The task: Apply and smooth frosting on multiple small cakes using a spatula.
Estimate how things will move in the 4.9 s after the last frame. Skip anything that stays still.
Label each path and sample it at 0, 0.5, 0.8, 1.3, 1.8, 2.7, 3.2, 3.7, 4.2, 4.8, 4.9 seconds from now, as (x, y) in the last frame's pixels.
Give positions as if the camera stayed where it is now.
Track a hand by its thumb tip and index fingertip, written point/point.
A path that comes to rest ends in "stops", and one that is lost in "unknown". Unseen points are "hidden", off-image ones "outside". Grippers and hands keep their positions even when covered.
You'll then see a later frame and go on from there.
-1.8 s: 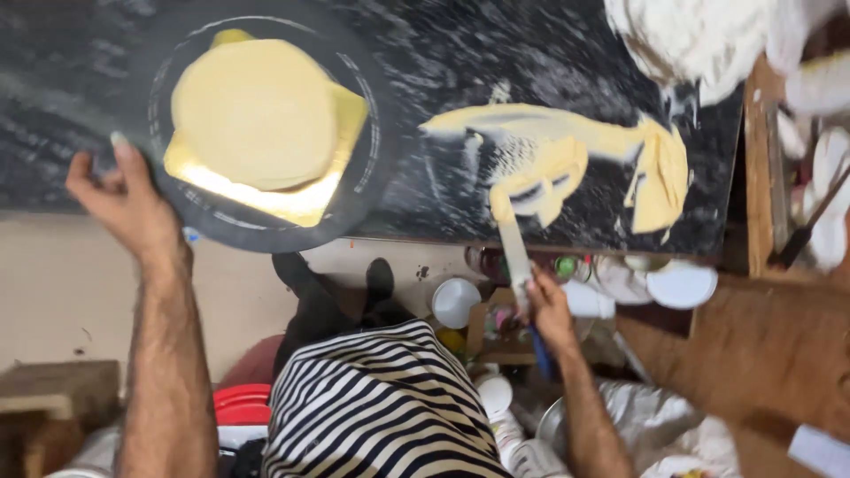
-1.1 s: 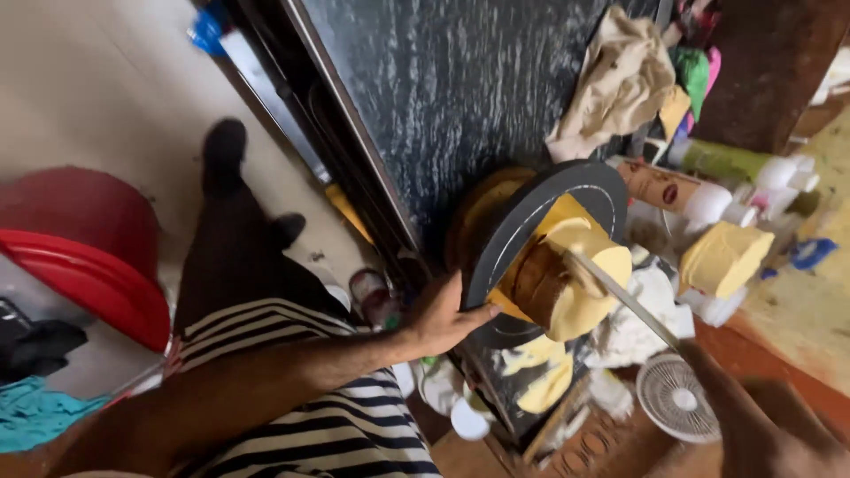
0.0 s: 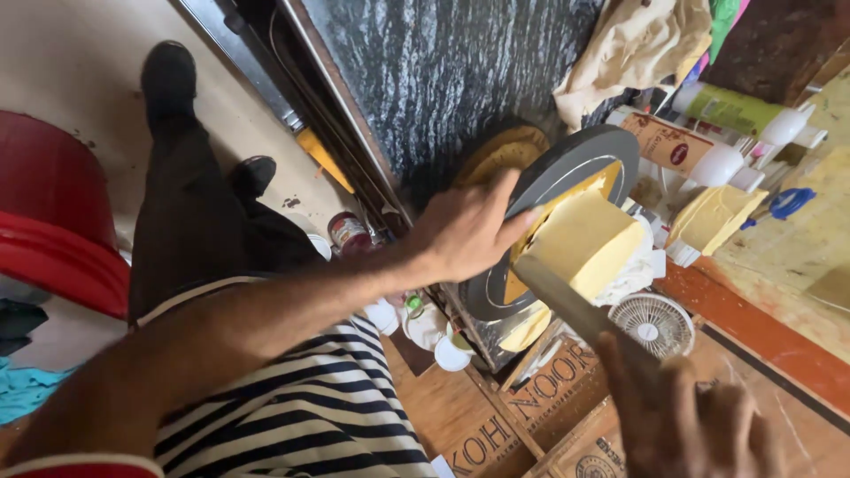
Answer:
blue-handled frosting spatula: (624, 348) (583, 419) (514, 389) (497, 386) (512, 383) (650, 332) (625, 300) (606, 314) (552, 385) (502, 358) (495, 364)
dark round cake turntable: (551, 223) (559, 265) (517, 241) (517, 223) (524, 212) (538, 243) (539, 218) (539, 217) (533, 254) (460, 195) (475, 211)
yellow frosted cake on gold board: (584, 246) (579, 282) (518, 239) (520, 213) (524, 204) (566, 263) (574, 233) (567, 240) (557, 269) (461, 181) (481, 197)
left hand: (533, 211)/(513, 187) (525, 234)/(511, 202) (488, 251)/(476, 210) (481, 257)/(469, 219) (486, 249)/(475, 202) (491, 296)/(484, 276) (489, 273)/(478, 254) (495, 243)/(478, 226) (491, 233)/(477, 205) (414, 224)/(391, 186) (436, 248)/(427, 205)
right hand: (662, 371)/(615, 323) (569, 451)/(577, 433) (506, 395)/(515, 385) (499, 385)/(500, 387) (505, 393)/(516, 378) (696, 389)/(678, 338) (678, 336)/(624, 282) (654, 361)/(604, 311) (559, 410)/(562, 400) (501, 365)/(506, 356) (490, 372)/(495, 361)

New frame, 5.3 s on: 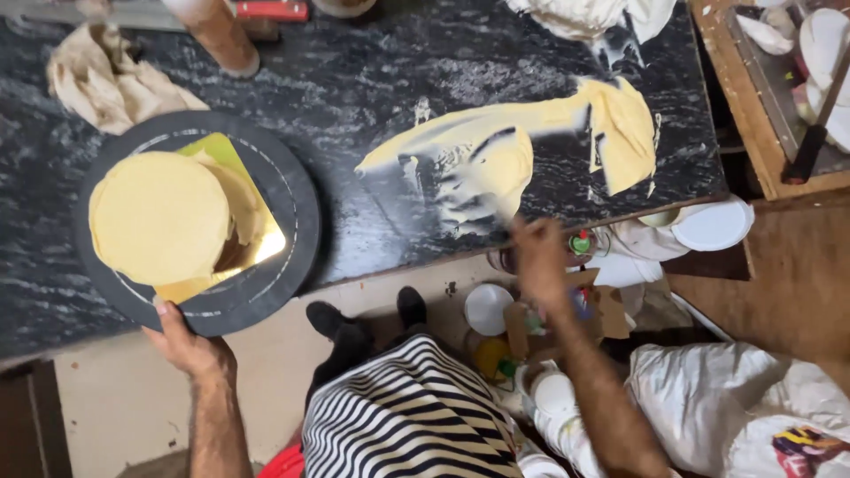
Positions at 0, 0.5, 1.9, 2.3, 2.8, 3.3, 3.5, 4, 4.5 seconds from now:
blue-handled frosting spatula: (518, 232) (511, 269) (116, 161) (137, 248) (153, 252) (142, 264) (74, 221) (135, 267) (176, 277)
dark round cake turntable: (197, 222) (232, 198) (157, 224) (170, 232) (153, 238) (154, 235) (152, 236) (125, 264) (126, 253)
yellow frosted cake on gold board: (167, 218) (225, 189) (157, 220) (171, 230) (152, 236) (153, 229) (158, 238) (123, 264) (136, 260)
left hand: (160, 305)/(147, 283) (144, 282)/(150, 276) (210, 289)/(189, 268) (193, 265)/(193, 264) (171, 261)/(169, 260) (130, 220)/(117, 216) (167, 258)/(160, 250) (102, 251)/(86, 244) (98, 243)/(83, 235)
right hand: (523, 238)/(517, 217) (519, 270)/(511, 254) (101, 168)/(104, 158) (111, 248)/(114, 237) (128, 254)/(131, 245) (113, 261)/(121, 259) (37, 222)/(67, 221) (122, 271)/(122, 271) (171, 287)/(168, 285)

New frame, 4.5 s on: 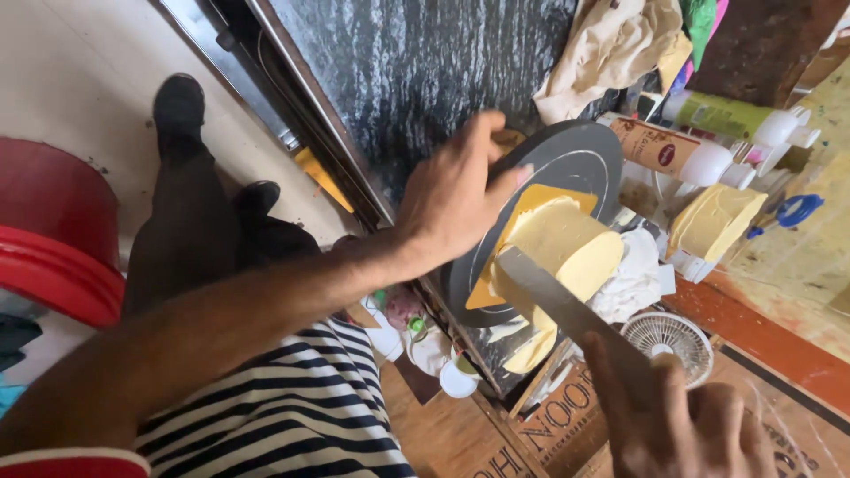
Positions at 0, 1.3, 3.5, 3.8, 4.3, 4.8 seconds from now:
blue-handled frosting spatula: (598, 335) (558, 394) (609, 380) (516, 370) (553, 402) (542, 403)
dark round cake turntable: (534, 223) (573, 260) (603, 292) (578, 277) (539, 257) (567, 268)
yellow frosted cake on gold board: (558, 259) (573, 259) (621, 309) (587, 277) (548, 247) (574, 261)
left hand: (519, 177)/(497, 135) (532, 330)/(518, 288) (571, 278)/(556, 216) (543, 298)/(526, 254) (569, 222)/(547, 190) (491, 382)/(483, 341)
right hand: (658, 388)/(602, 341) (550, 406)/(565, 394) (601, 423)/(599, 411) (502, 398)/(521, 378) (552, 417)/(566, 385) (541, 419)/(551, 385)

